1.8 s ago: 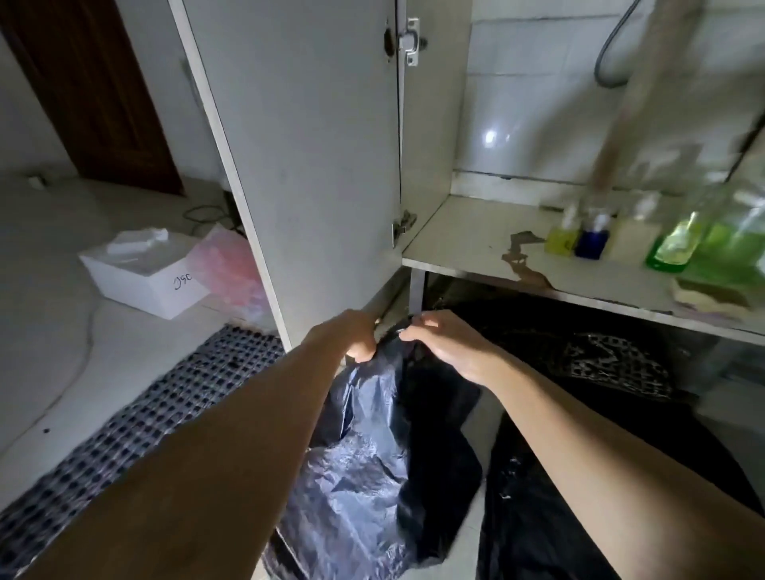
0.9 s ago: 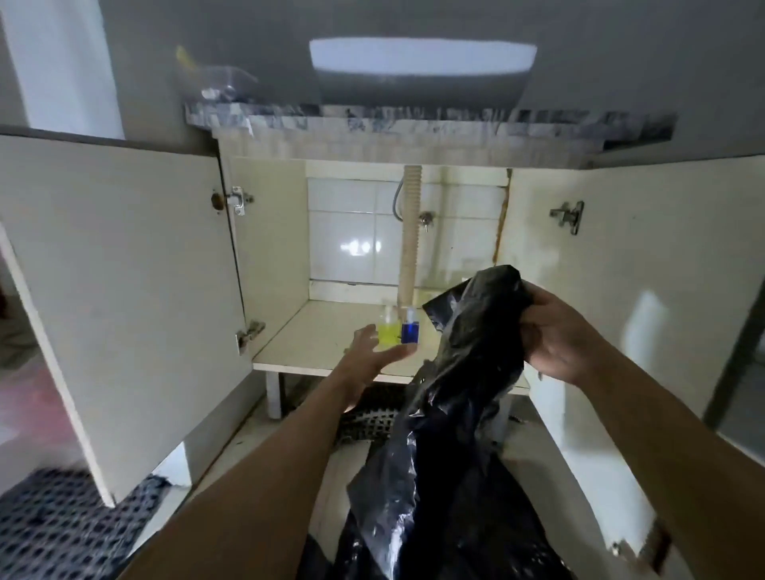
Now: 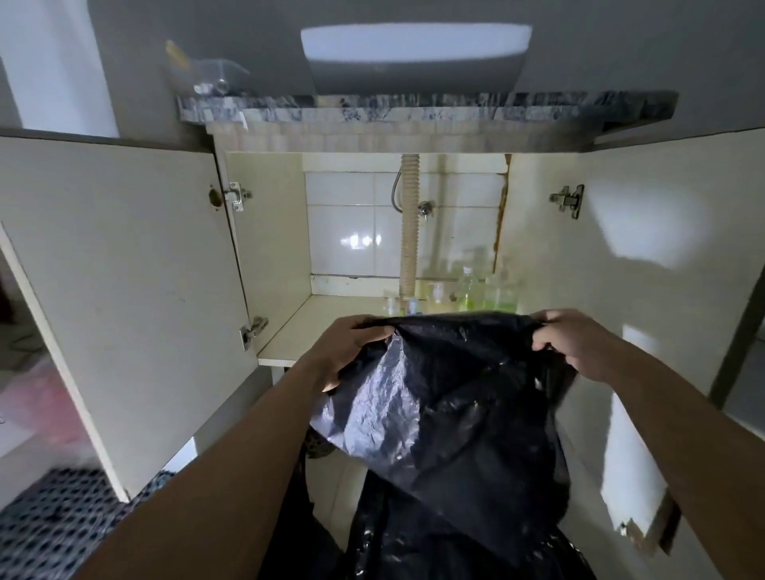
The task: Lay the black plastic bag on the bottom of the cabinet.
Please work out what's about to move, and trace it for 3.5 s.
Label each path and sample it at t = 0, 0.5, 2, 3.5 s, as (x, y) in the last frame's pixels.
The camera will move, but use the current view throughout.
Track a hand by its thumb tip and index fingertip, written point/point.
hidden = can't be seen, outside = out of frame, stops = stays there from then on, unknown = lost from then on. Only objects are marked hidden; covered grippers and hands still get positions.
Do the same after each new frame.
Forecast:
black plastic bag: (448, 419) (401, 433) (387, 443) (456, 506)
left hand: (392, 334)/(395, 333) (428, 363)/(434, 359) (385, 321)/(386, 337) outside/(405, 556)
right hand: (536, 352)/(525, 342) (447, 396)/(406, 359) (444, 405)/(448, 374) (566, 572)/(550, 558)

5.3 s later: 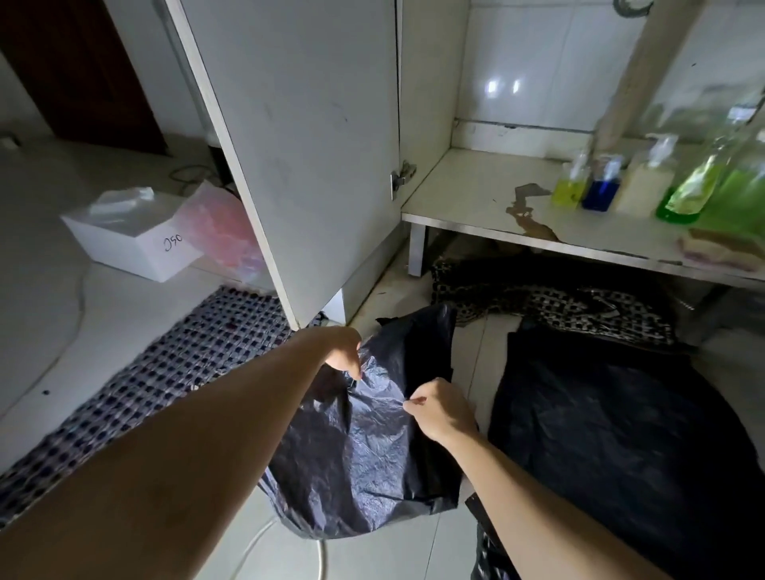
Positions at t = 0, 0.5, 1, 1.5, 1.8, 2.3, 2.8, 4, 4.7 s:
black plastic bag: (371, 431) (376, 414) (608, 212) outside outside (714, 333) outside (699, 347) (698, 392)
left hand: (362, 377)/(352, 350) (353, 316)/(354, 303) (491, 250)/(466, 260) outside outside (712, 182)/(745, 173) (748, 239)/(737, 132) (655, 190)/(657, 186) (606, 408)/(605, 397)
right hand: (407, 403)/(416, 418) (403, 302)/(411, 305) (754, 11)/outside outside outside outside outside outside outside

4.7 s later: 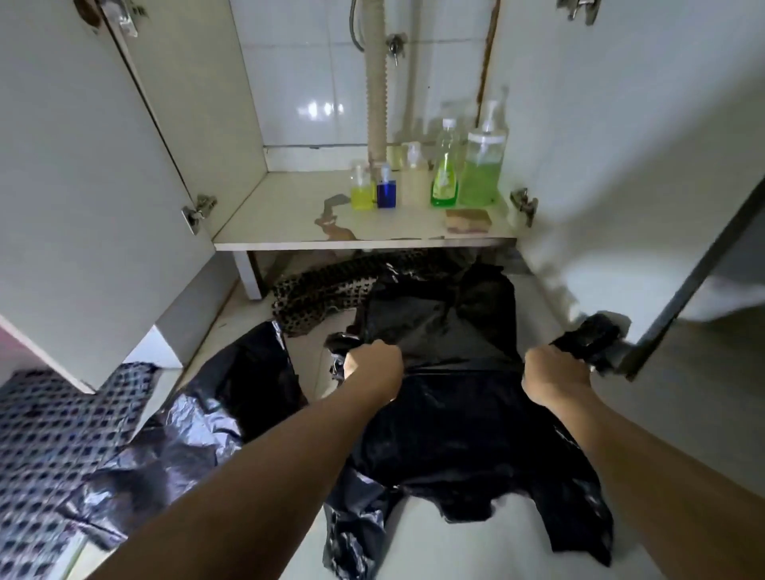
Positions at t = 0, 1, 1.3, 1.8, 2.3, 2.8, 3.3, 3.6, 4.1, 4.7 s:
black plastic bag: (442, 335) (424, 396) stops
black plastic bag: (197, 425) (197, 425) (197, 425) (191, 448) (187, 410) (264, 279) (422, 251) (499, 224) (497, 257) (463, 226)
left hand: (380, 369)/(384, 361) (380, 368)/(381, 355) (269, 350)/(271, 332) (194, 409)/(183, 395) (193, 334)/(199, 328) (265, 279)/(271, 237) (282, 231)/(304, 223) (431, 146)/(452, 142) (468, 233)/(403, 224) (423, 196)/(415, 197)
right hand: (538, 370)/(532, 372) (459, 377)/(451, 380) (332, 379)/(347, 378) (236, 449)/(253, 455) (232, 343)/(244, 360) (350, 202)/(324, 217) (496, 170)/(504, 193) (484, 160)/(501, 122) (546, 134)/(554, 156) (524, 135)/(531, 155)

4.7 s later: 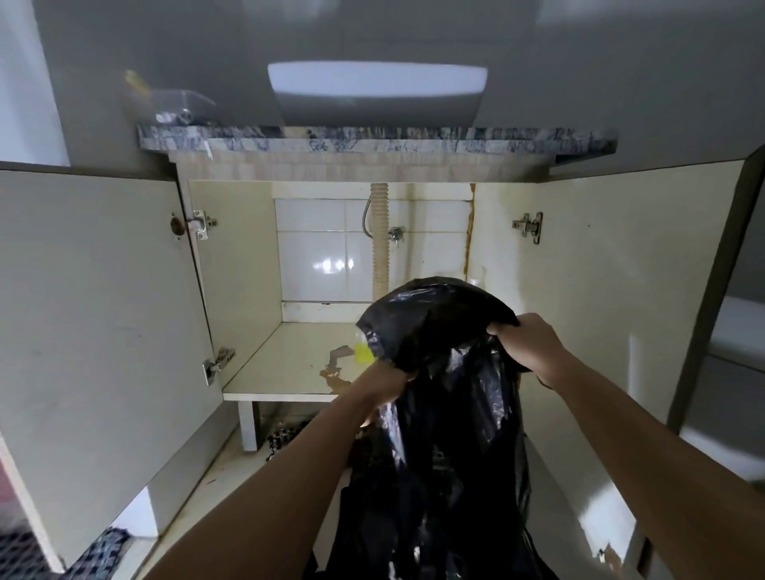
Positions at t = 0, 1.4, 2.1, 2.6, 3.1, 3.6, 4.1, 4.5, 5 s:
black plastic bag: (448, 407) (462, 434) (441, 408) (449, 546) (450, 569) stops
black plastic bag: outside outside outside outside outside outside (188, 570) (330, 381) (430, 438)
left hand: (415, 371)/(409, 369) (348, 373)/(351, 362) (348, 381)/(370, 378) outside outside outside/(242, 559) (225, 493)/(230, 483) (362, 372)/(344, 301) (380, 396)/(392, 388)
right hand: (492, 328)/(500, 344) (508, 352)/(520, 351) (518, 368)/(513, 356) outside outside outside (292, 497)/(305, 514) (411, 332)/(408, 345) (476, 357)/(471, 365)

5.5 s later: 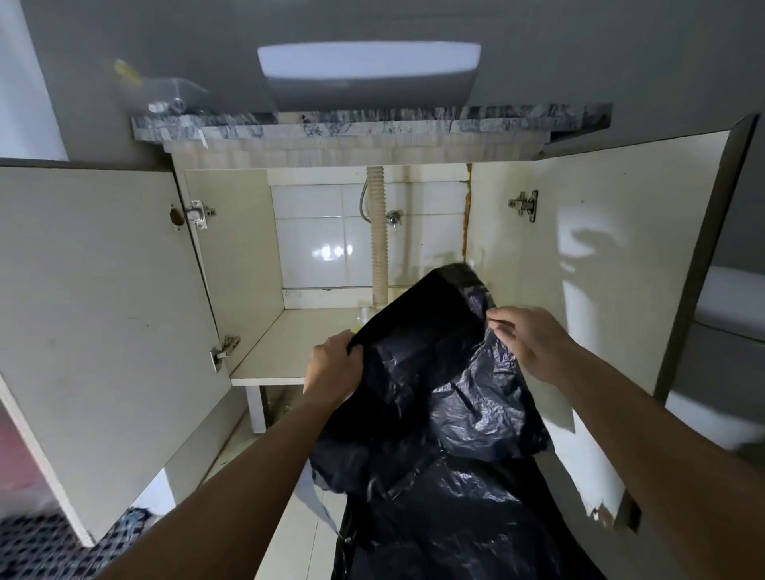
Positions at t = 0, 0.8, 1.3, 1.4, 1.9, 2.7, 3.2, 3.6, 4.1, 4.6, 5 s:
black plastic bag: (430, 383) (421, 393) (394, 416) (408, 415) (441, 402) (379, 445) (371, 451) (409, 476) (450, 497) (445, 467) (440, 446)
left hand: (354, 346)/(359, 356) (321, 377)/(331, 374) (399, 341)/(402, 308) (410, 348)/(390, 300) (374, 381)/(379, 369) (366, 359)/(381, 352) (377, 352)/(383, 360) (360, 379)/(372, 372) (436, 453)/(424, 386) (361, 389)/(366, 391) (406, 378)/(392, 356)
right hand: (491, 317)/(487, 309) (456, 318)/(458, 324) (403, 351)/(401, 355) (430, 331)/(418, 339) (468, 322)/(473, 323) (429, 400)/(429, 382) (416, 383)/(410, 363) (455, 370)/(443, 372) (456, 356)/(441, 359) (461, 404)/(464, 381) (506, 359)/(503, 357)

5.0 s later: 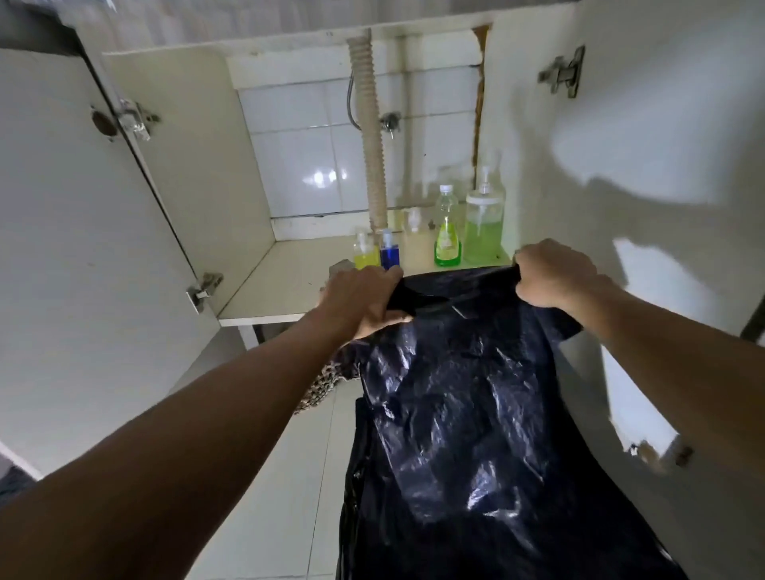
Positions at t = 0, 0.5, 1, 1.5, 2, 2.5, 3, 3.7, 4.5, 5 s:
black plastic bag: (454, 389) (444, 361) (465, 472) (450, 295) (459, 392) (467, 484) (472, 493) (471, 495) (427, 460) (432, 446)
stack of black plastic bags: (490, 538) (490, 538) (490, 538) (490, 538) (490, 538) (490, 538) (487, 532) (476, 519) (426, 465) (432, 446)
left hand: (410, 310)/(392, 284) (377, 319)/(378, 306) (406, 534)/(418, 514) (370, 238)/(374, 229) (398, 442)/(413, 418) (386, 578)/(387, 516) (389, 545)/(350, 553) (366, 573)/(370, 577) (311, 437)/(314, 449) (362, 452)/(311, 445)
right hand: (534, 279)/(530, 277) (536, 285)/(526, 279) (559, 468)/(541, 461) (553, 207)/(545, 199) (571, 416)/(542, 413) (584, 568)/(555, 517) (586, 529)/(638, 519) (596, 556)/(604, 569) (547, 444)/(532, 440) (482, 426)/(491, 401)

